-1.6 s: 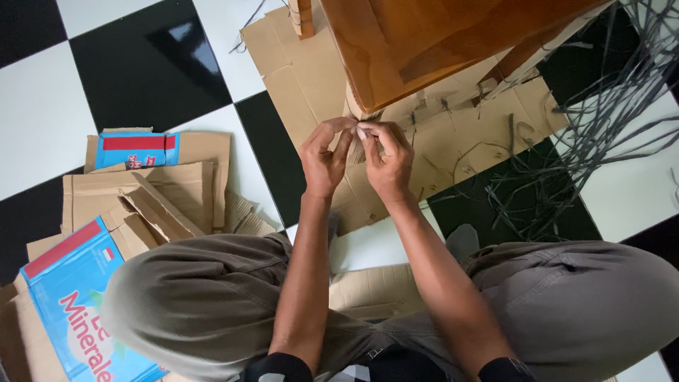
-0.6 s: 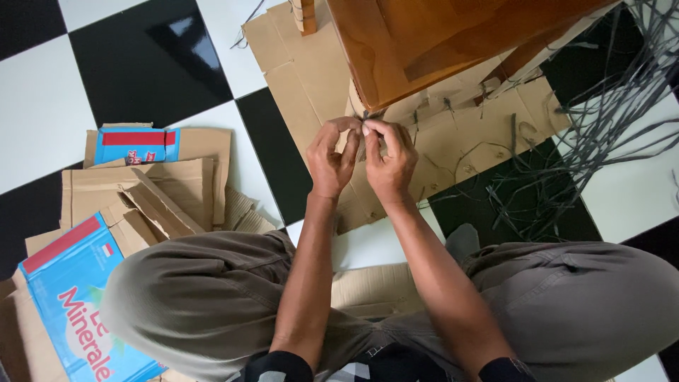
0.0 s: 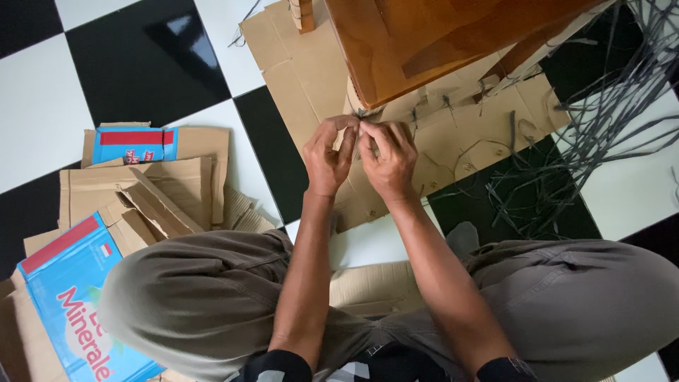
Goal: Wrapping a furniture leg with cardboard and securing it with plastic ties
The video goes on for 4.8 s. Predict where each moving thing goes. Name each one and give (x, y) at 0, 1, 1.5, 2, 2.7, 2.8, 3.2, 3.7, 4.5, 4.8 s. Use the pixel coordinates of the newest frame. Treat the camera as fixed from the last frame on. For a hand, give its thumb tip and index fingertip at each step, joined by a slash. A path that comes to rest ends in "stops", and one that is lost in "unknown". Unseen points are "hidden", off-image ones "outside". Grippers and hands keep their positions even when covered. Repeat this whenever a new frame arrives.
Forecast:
left hand: (354, 124)/(357, 124) (353, 126)/(354, 124) (348, 122)/(350, 121) (345, 119)/(348, 119) (359, 128)/(360, 130) (360, 128)/(360, 130) (358, 128)/(358, 133) (357, 135)/(357, 142) (377, 180)/(375, 178) (390, 197)/(386, 198)
right hand: (364, 128)/(360, 124) (360, 127)/(356, 124) (364, 130)/(364, 127) (365, 139)/(368, 138) (361, 144)/(363, 144) (361, 144)/(362, 144) (357, 148)/(360, 148) (354, 156)/(357, 156) (412, 197)/(414, 198) (414, 208)/(421, 209)

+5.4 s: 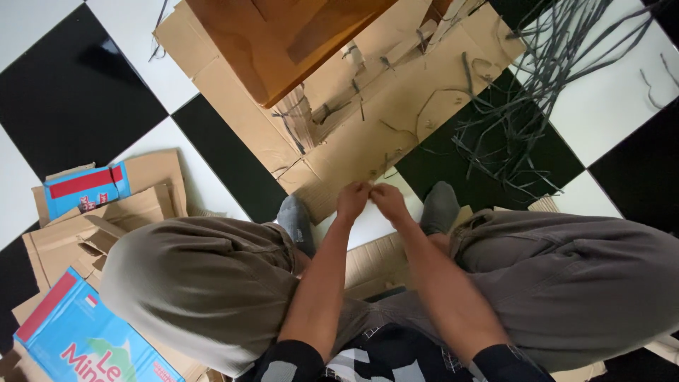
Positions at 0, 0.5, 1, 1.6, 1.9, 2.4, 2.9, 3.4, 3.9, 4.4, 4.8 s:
dark gray plastic tie: (369, 186) (347, 182) (346, 199) (344, 185) (343, 174) (321, 136) (280, 127) (249, 141) (254, 137) (247, 155) (237, 178)
left hand: (368, 186)/(368, 192) (353, 172)/(358, 179) (347, 171)/(354, 177) (357, 186)/(361, 190) (350, 178)/(352, 177) (309, 141)/(265, 122) (313, 139)/(285, 120) (264, 124)/(270, 109) (260, 116)/(256, 105) (251, 137)/(248, 140) (278, 144)/(279, 145)
right hand: (370, 195)/(370, 193) (362, 216)/(368, 217) (374, 225)/(376, 227) (345, 176)/(351, 177) (352, 161)/(351, 166) (344, 124)/(347, 124) (313, 111)/(315, 108) (308, 112)/(310, 114) (321, 101)/(327, 108) (313, 112)/(314, 113) (307, 146)/(304, 146)

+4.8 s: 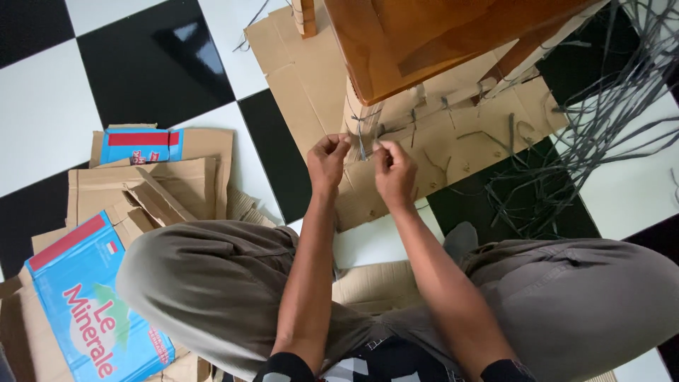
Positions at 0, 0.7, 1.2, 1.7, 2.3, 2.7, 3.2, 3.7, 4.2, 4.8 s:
left hand: (349, 139)/(348, 141) (362, 156)/(360, 152) (365, 156)/(362, 154) (361, 163)/(363, 156) (352, 148)/(352, 149) (357, 140)/(355, 143) (364, 141)/(360, 141) (351, 129)/(357, 139) (358, 140)/(357, 146) (358, 142)/(357, 141)
right hand: (379, 146)/(376, 146) (354, 168)/(353, 169) (371, 151)/(372, 148) (363, 150)/(363, 145) (367, 151)/(361, 144) (367, 152)/(360, 144) (366, 151)/(364, 144) stops

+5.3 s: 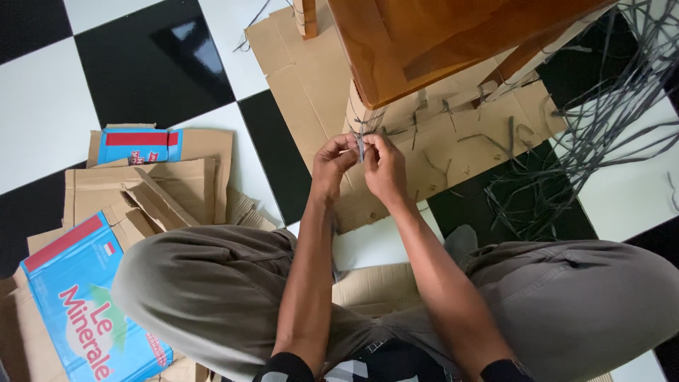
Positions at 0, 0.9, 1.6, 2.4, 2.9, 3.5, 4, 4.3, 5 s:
left hand: (359, 155)/(357, 140) (343, 138)/(344, 142) (338, 132)/(339, 135) (354, 147)/(354, 149) (359, 150)/(357, 154) (360, 155)/(354, 149) (353, 152)/(355, 148) (347, 150)/(351, 147) (348, 136)/(355, 144)
right hand: (369, 149)/(363, 143) (368, 151)/(362, 145) (368, 155)/(362, 149) (363, 162)/(362, 164) (364, 152)/(366, 144) (360, 147)/(363, 144) (360, 147)/(359, 143) (359, 146)/(353, 141) (357, 144)/(359, 140)

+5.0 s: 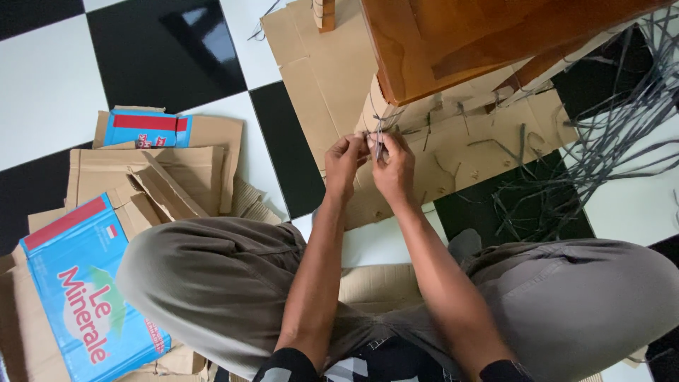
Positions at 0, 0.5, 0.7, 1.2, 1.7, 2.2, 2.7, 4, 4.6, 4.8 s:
left hand: (359, 134)/(366, 143) (364, 137)/(363, 144) (363, 138)/(362, 142) (365, 133)/(367, 142) (361, 133)/(363, 142) (362, 148)/(367, 142) (368, 145)/(369, 138) (351, 132)/(355, 131) (357, 128)/(357, 130) (355, 125)/(355, 130)
right hand: (369, 142)/(371, 138) (370, 144)/(371, 140) (370, 144)/(370, 141) (375, 141)/(377, 138) (370, 143)/(366, 138) (372, 143)/(370, 137) (373, 142)/(373, 138) (380, 142)/(382, 141) (379, 147)/(381, 147) (375, 150)/(377, 151)

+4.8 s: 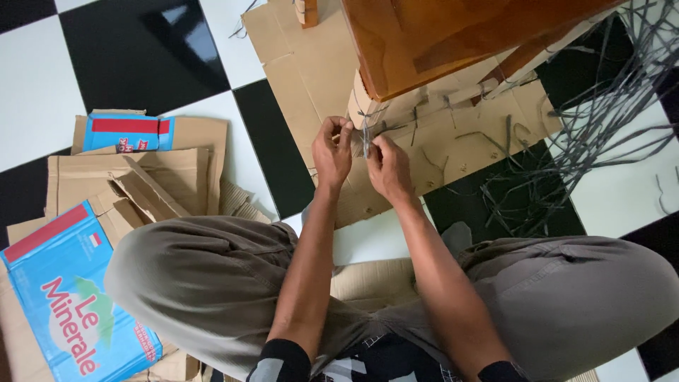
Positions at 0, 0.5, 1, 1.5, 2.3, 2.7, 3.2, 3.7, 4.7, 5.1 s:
thin curved plastic tie: (434, 164) (434, 164) (434, 164) (434, 164) (434, 164) (434, 164) (434, 164) (417, 184) (393, 188) (389, 165)
left hand: (349, 123)/(349, 128) (346, 121)/(347, 126) (363, 138)/(356, 141) (392, 175)/(384, 174) (402, 213)/(394, 210) (402, 208)/(396, 208) (399, 206)/(397, 207) (417, 187)/(414, 195) (376, 179)/(370, 181) (356, 171)/(354, 169)
right hand: (369, 148)/(371, 149) (365, 153)/(366, 159) (369, 169)/(370, 172) (396, 181)/(399, 188) (437, 209)/(443, 196) (427, 200)/(430, 192) (430, 207)/(429, 196) (416, 197)/(418, 189) (421, 196)/(422, 198) (473, 180)/(470, 182)

